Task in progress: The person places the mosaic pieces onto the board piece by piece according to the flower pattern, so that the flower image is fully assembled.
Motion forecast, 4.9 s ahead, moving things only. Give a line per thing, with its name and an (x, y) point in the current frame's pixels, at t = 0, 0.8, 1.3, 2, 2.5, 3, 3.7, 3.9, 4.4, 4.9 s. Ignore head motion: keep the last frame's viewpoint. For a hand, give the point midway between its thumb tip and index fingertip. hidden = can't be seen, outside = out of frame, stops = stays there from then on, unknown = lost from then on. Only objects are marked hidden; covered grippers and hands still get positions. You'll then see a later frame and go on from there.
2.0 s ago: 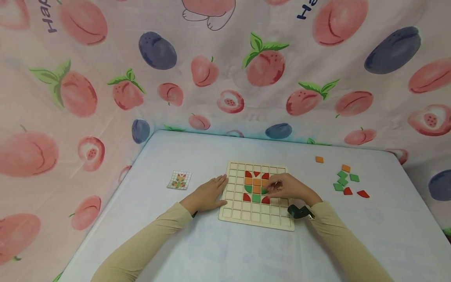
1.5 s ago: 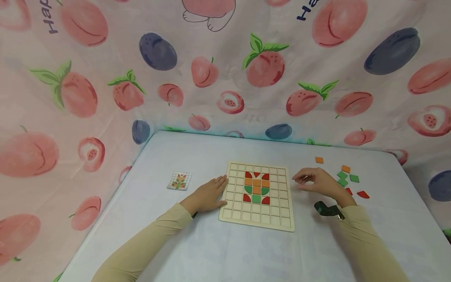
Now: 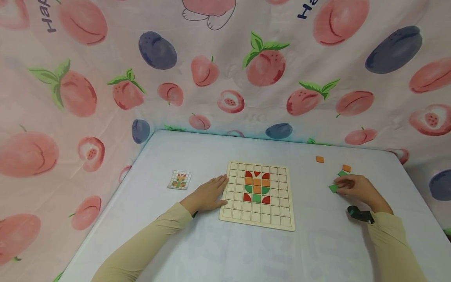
green square tile: (334, 188) (327, 189) (326, 189) (297, 184) (271, 195) (259, 205) stops
right hand: (336, 187) (328, 190) (328, 191) (298, 186) (272, 196) (260, 207) (258, 209) (258, 209) (258, 209) (270, 200)

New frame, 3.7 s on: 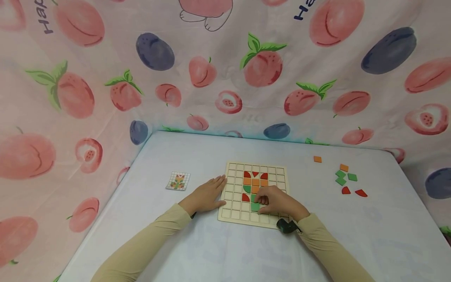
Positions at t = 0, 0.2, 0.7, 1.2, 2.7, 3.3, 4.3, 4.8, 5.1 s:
green square tile: (341, 181) (341, 181) (341, 181) (341, 181) (341, 181) (337, 182) (316, 181) (285, 190) (275, 195)
right hand: (257, 209) (257, 209) (257, 209) (268, 200) (342, 181) (338, 184) (318, 184) (287, 191) (278, 197)

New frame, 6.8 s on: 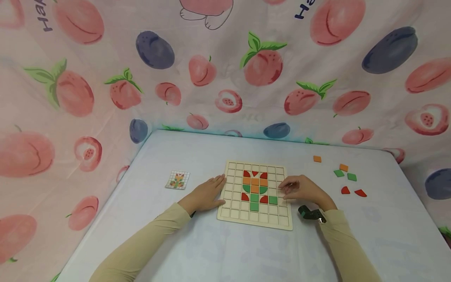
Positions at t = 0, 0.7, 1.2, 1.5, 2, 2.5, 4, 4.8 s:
green square tile: (352, 177) (352, 177) (352, 177) (352, 177) (352, 178) (344, 172) (248, 190) (237, 195)
right hand: (281, 193) (338, 170) (352, 171) (352, 177) (353, 180) (345, 175) (251, 191) (238, 196)

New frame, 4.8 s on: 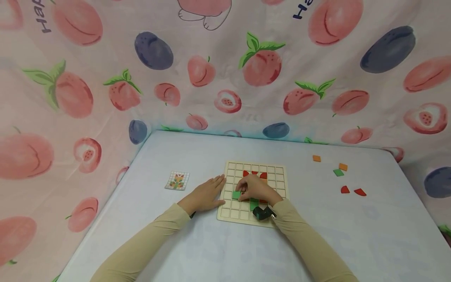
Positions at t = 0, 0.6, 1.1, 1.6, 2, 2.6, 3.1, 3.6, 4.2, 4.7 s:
orange square tile: (316, 158) (316, 158) (316, 158) (316, 158) (316, 158) (316, 158) (316, 161) (302, 169) (273, 195) (264, 207)
right hand: (238, 196) (243, 193) (284, 175) (321, 157) (318, 157) (316, 160) (316, 162) (303, 170) (275, 195) (267, 207)

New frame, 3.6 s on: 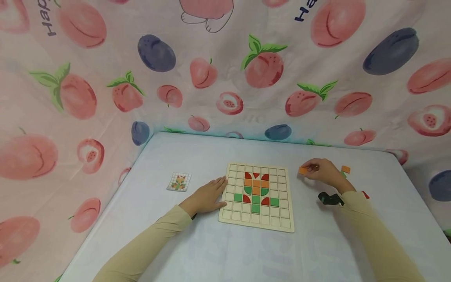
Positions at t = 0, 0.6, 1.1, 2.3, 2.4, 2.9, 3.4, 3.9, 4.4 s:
orange square tile: (304, 171) (275, 196) (266, 208) stops
right hand: (305, 172) (276, 197) (268, 209) (281, 198) (289, 193) (335, 171) (352, 164) (351, 166) (346, 169)

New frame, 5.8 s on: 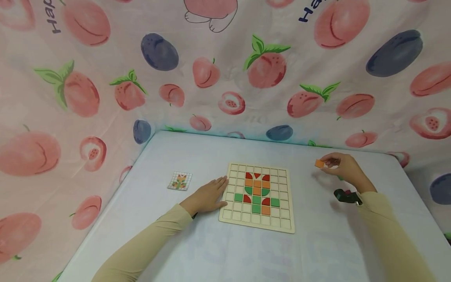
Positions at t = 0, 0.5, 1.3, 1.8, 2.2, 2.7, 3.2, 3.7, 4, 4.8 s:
orange square tile: (320, 164) (284, 174) (253, 200) (248, 205) stops
right hand: (322, 166) (285, 175) (255, 201) (250, 206) (250, 207) (250, 207) (277, 188) (331, 179) (347, 185) (349, 195)

